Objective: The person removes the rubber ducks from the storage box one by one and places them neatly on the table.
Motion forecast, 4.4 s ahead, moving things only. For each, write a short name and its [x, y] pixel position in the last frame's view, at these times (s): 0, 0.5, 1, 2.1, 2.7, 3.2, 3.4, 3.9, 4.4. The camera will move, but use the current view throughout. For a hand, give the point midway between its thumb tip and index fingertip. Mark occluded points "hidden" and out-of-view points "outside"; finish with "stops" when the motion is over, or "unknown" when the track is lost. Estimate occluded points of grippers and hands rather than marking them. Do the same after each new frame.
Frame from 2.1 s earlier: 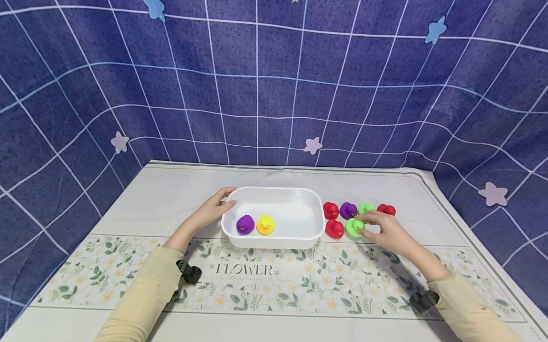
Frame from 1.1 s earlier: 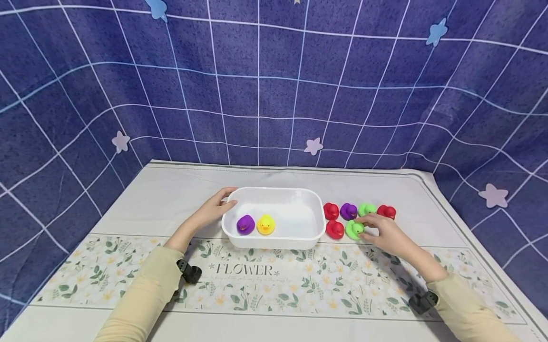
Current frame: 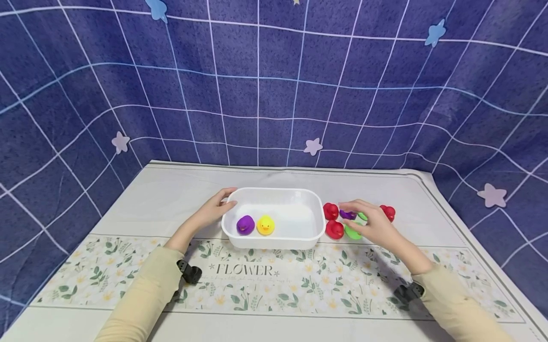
right hand: [335, 215] [319, 214] [306, 213] [271, 219] [258, 219] [257, 222] stops

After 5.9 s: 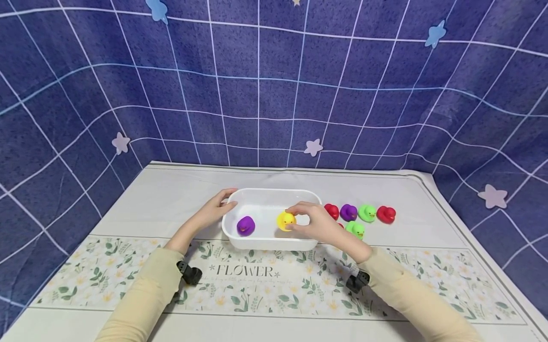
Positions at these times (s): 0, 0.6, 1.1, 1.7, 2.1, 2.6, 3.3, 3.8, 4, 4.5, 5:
yellow rubber duck: [286, 221] [301, 216] [313, 214] [324, 214] [331, 215] [340, 217] [353, 221] [364, 222] [368, 222] [374, 226] [375, 230]
right hand: [281, 221] [296, 216] [308, 213] [319, 214] [326, 215] [336, 218] [349, 220] [360, 220] [364, 221] [370, 225] [373, 228]

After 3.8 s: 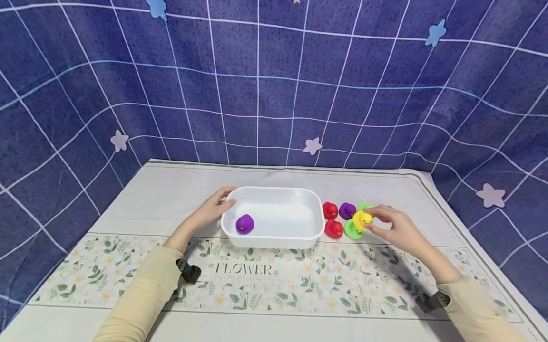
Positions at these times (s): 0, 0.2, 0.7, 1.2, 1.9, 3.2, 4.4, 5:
yellow rubber duck: [362, 220] [366, 221] [372, 224] [374, 228] stops
right hand: [359, 219] [363, 220] [368, 223] [372, 226] [370, 228] [361, 215] [317, 214] [294, 216]

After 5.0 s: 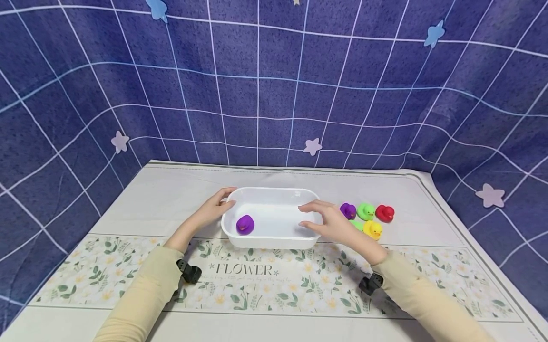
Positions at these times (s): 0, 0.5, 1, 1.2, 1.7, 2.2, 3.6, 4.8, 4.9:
purple rubber duck: [245, 225] [245, 225] [245, 225] [245, 225] [245, 225] [245, 225] [250, 223] [273, 218] [274, 218]
right hand: [294, 216] [275, 215] [256, 216] [250, 216] [236, 218] [232, 221] [241, 222] [265, 216] [267, 217]

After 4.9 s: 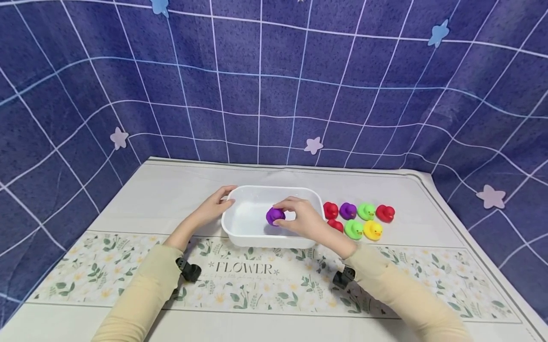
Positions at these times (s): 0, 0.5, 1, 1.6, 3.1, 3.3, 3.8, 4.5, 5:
purple rubber duck: [275, 217] [287, 216] [302, 213] [318, 209] [360, 216] [366, 218] [377, 220] [393, 223] [394, 229]
right hand: [268, 216] [280, 215] [295, 211] [313, 210] [357, 215] [363, 217] [375, 220] [390, 223] [393, 229]

